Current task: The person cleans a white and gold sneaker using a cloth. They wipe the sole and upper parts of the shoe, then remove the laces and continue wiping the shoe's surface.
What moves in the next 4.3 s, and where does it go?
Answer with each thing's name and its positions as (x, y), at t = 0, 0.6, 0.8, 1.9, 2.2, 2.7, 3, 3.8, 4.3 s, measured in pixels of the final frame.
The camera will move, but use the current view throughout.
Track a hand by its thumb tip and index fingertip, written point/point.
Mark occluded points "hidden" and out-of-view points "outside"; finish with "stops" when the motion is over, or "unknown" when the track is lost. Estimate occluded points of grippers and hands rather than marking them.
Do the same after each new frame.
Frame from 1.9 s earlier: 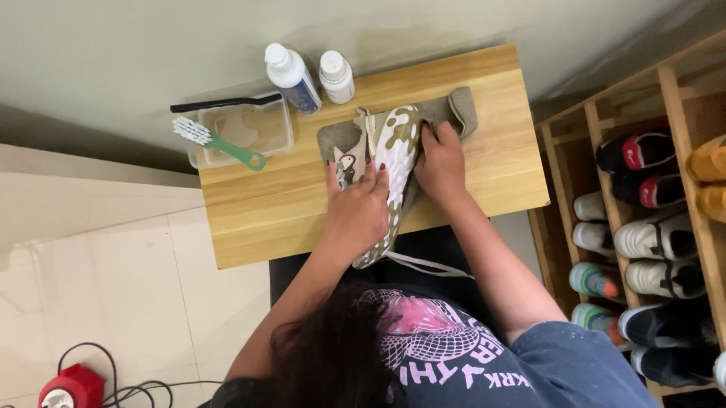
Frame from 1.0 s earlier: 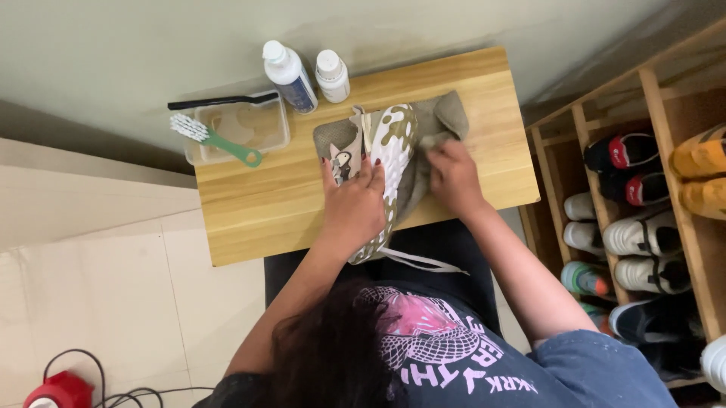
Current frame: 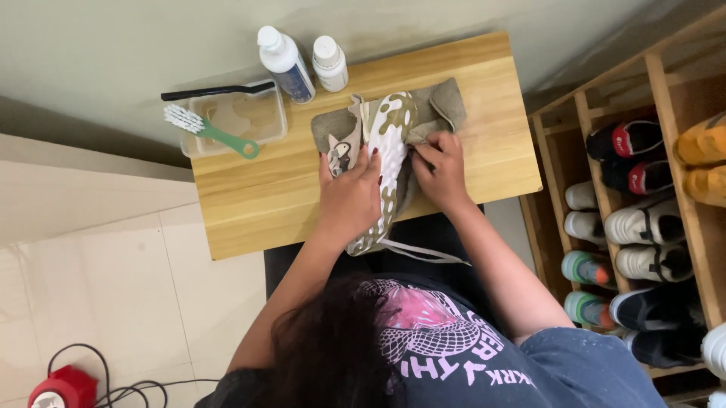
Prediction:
white and gold sneaker: (372, 170) (374, 171) (372, 172) (355, 151) (357, 149) (384, 163) (378, 164) (393, 171) (400, 170)
grey-brown cloth: (416, 131) (413, 138) (419, 135) (423, 146) (427, 145) (441, 146) (422, 150) (430, 161) (436, 167)
left hand: (375, 181)/(378, 155) (376, 180)/(380, 154) (375, 183)/(380, 155) (321, 205)/(303, 171) (314, 206)/(300, 174) (334, 204)/(336, 181) (329, 210)/(332, 191) (375, 258)/(335, 183) (376, 249)/(338, 183)
right hand: (417, 152)/(414, 148) (418, 147)/(408, 147) (430, 142)/(419, 140) (459, 166)/(455, 166) (492, 156)/(491, 151) (497, 152)/(500, 152) (433, 149)/(435, 123) (446, 156)/(455, 125) (473, 156)/(459, 149)

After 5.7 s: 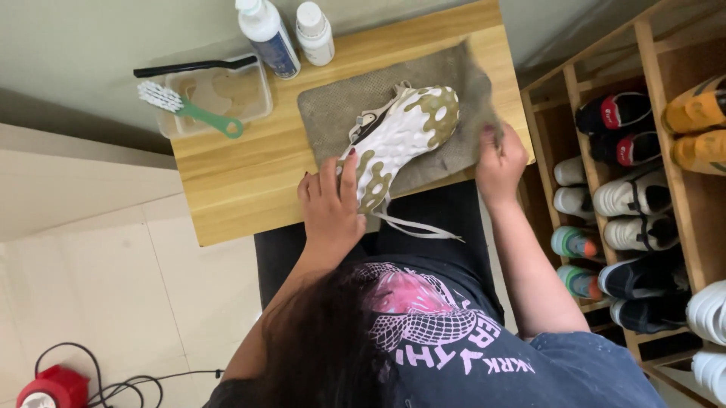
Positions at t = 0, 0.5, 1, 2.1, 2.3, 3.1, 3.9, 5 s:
white and gold sneaker: (391, 145) (391, 141) (392, 135) (380, 137) (382, 140) (388, 140) (372, 140) (367, 158)
grey-brown cloth: (403, 120) (397, 117) (406, 125) (430, 125) (433, 122) (398, 119) (410, 109) (384, 98)
left hand: (340, 211)/(351, 153) (340, 209)/(353, 152) (340, 208)/(336, 144) (354, 213)/(324, 151) (365, 215)/(326, 155) (369, 226)/(330, 156) (360, 206)/(323, 152) (320, 188)/(293, 117)
right hand: (488, 127)/(480, 126) (454, 132)/(447, 126) (486, 127)/(488, 119) (488, 117)/(482, 108) (477, 106)/(477, 96) (464, 103)/(460, 100) (414, 123)/(404, 105) (433, 119)/(441, 96)

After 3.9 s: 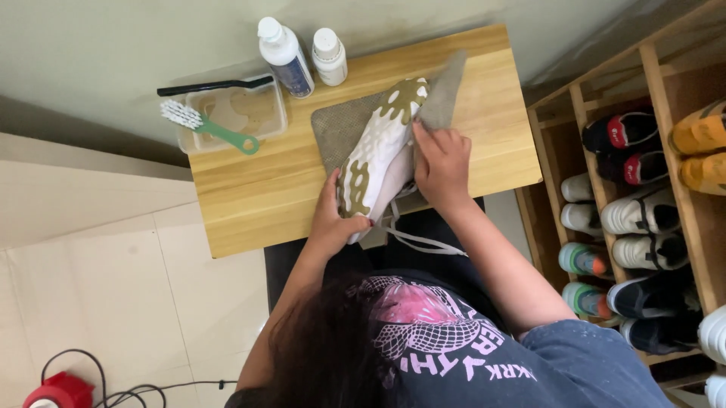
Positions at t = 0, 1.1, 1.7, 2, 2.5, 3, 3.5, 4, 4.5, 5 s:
white and gold sneaker: (383, 159) (378, 176) (376, 175) (374, 175) stops
grey-brown cloth: (420, 130) (396, 119) (401, 118) (400, 113) (401, 117) (402, 116) (407, 118) (400, 108) (390, 111) (387, 113)
left hand: (371, 223)/(335, 169) (333, 205)/(308, 137) (396, 186)/(393, 141) (407, 196)/(403, 143) (404, 192)/(396, 131) (405, 195)/(400, 137) (404, 198)/(402, 143) (404, 195)/(403, 146) stops
right hand: (424, 143)/(414, 126) (442, 139)/(450, 117) (445, 141)/(443, 131) (448, 145)/(445, 136) (429, 147)/(427, 125) (450, 152)/(439, 131) (475, 136)/(472, 131) (466, 132)/(460, 116) (436, 151)/(427, 139) (455, 140)/(446, 130)

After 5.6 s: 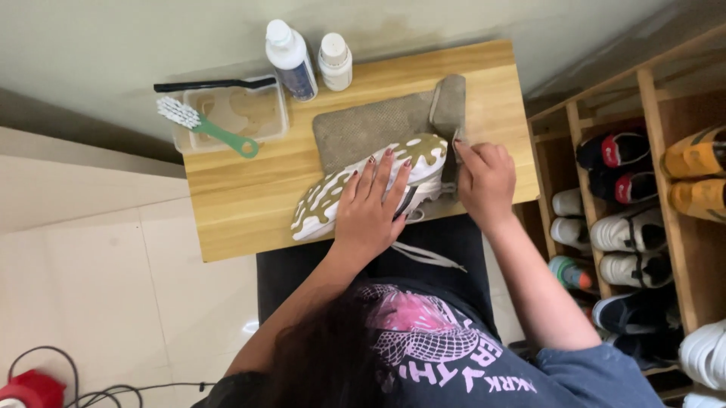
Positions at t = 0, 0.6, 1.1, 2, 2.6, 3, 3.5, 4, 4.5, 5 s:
white and gold sneaker: (373, 187) (372, 188) (369, 182) (385, 239) (378, 232) (400, 162) (408, 167) (402, 161) (397, 163) (404, 163)
grey-brown cloth: (397, 126) (396, 130) (399, 128) (430, 154) (416, 158) (440, 154) (439, 153) (442, 154) stops
left hand: (402, 208)/(409, 165) (388, 232)/(402, 154) (410, 203)/(389, 140) (422, 178)/(431, 161) (417, 235)/(420, 227) (434, 200)/(424, 216) (432, 254)/(423, 201) (395, 198)/(399, 184) (386, 181)/(375, 167) (454, 195)/(418, 156)
right hand: (468, 158)/(458, 148) (448, 162)/(435, 150) (450, 167)/(443, 158) (492, 175)/(524, 159) (481, 181)/(484, 160) (480, 180)/(486, 158) (492, 169)/(542, 152) (492, 170)/(539, 150) (490, 168)/(499, 165) (472, 163)/(486, 164)

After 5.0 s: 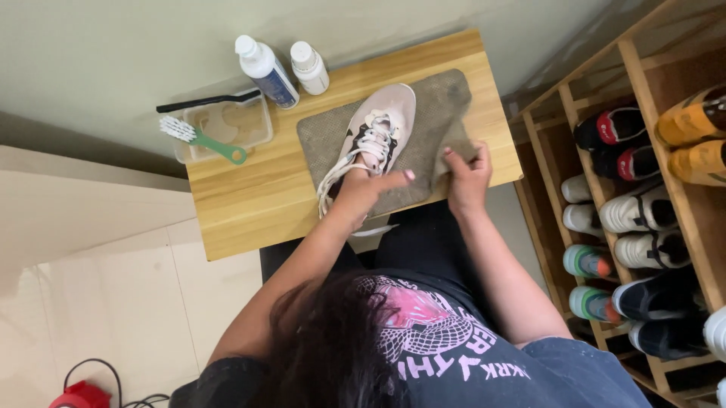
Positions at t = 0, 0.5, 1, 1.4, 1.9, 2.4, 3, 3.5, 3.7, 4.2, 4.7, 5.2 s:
white and gold sneaker: (370, 150) (375, 151) (371, 153) (371, 152) (373, 154) (371, 160) (350, 152) (350, 154) (351, 152) (355, 153) stops
grey-brown cloth: (415, 143) (416, 149) (400, 125) (406, 145) (388, 129) (385, 135) (378, 156) (377, 148) (383, 153) (383, 154) (389, 154) (383, 163)
left hand: (414, 173)/(385, 143) (375, 150)/(371, 149) (379, 168)/(374, 156) (361, 147)/(364, 144) (379, 164)/(374, 162) (379, 165)/(373, 161) (325, 138)/(328, 136) (329, 139)/(332, 139) (328, 138)/(331, 138) (331, 142)/(333, 142) stops
right hand: (449, 149)/(462, 149) (445, 150)/(456, 151) (400, 142)/(394, 124) (475, 131)/(467, 129) (435, 126)/(424, 112) (435, 131)/(425, 115) (414, 160)/(399, 147) (394, 162)/(385, 144) (427, 130)/(429, 130) (411, 103)/(402, 98) (429, 102)/(421, 93) (412, 144)/(405, 133)

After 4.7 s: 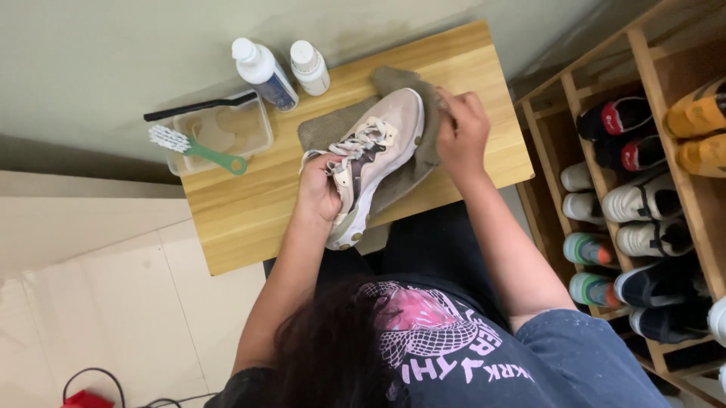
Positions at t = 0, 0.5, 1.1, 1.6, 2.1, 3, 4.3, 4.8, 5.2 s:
white and gold sneaker: (369, 163) (370, 162) (368, 160) (368, 159) (365, 158) (362, 174) (359, 185) (354, 186) (362, 189)
grey-brown cloth: (406, 165) (402, 174) (390, 176) (387, 166) (384, 177) (408, 157) (389, 139) stops
left hand: (347, 153)/(350, 154) (346, 153)/(346, 154) (343, 148)/(347, 146) (342, 146)/(348, 144) (339, 145)/(344, 142) (352, 172)/(354, 165) (380, 202)/(376, 180) (351, 195)/(331, 150) (380, 222)/(356, 186)
right hand: (444, 106)/(435, 97) (426, 150)/(419, 139) (410, 167)/(404, 150) (388, 185)/(381, 172) (370, 218)/(357, 206) (502, 169)/(505, 166) (433, 146)/(444, 145) (417, 163)/(400, 158) (436, 156)/(419, 153)

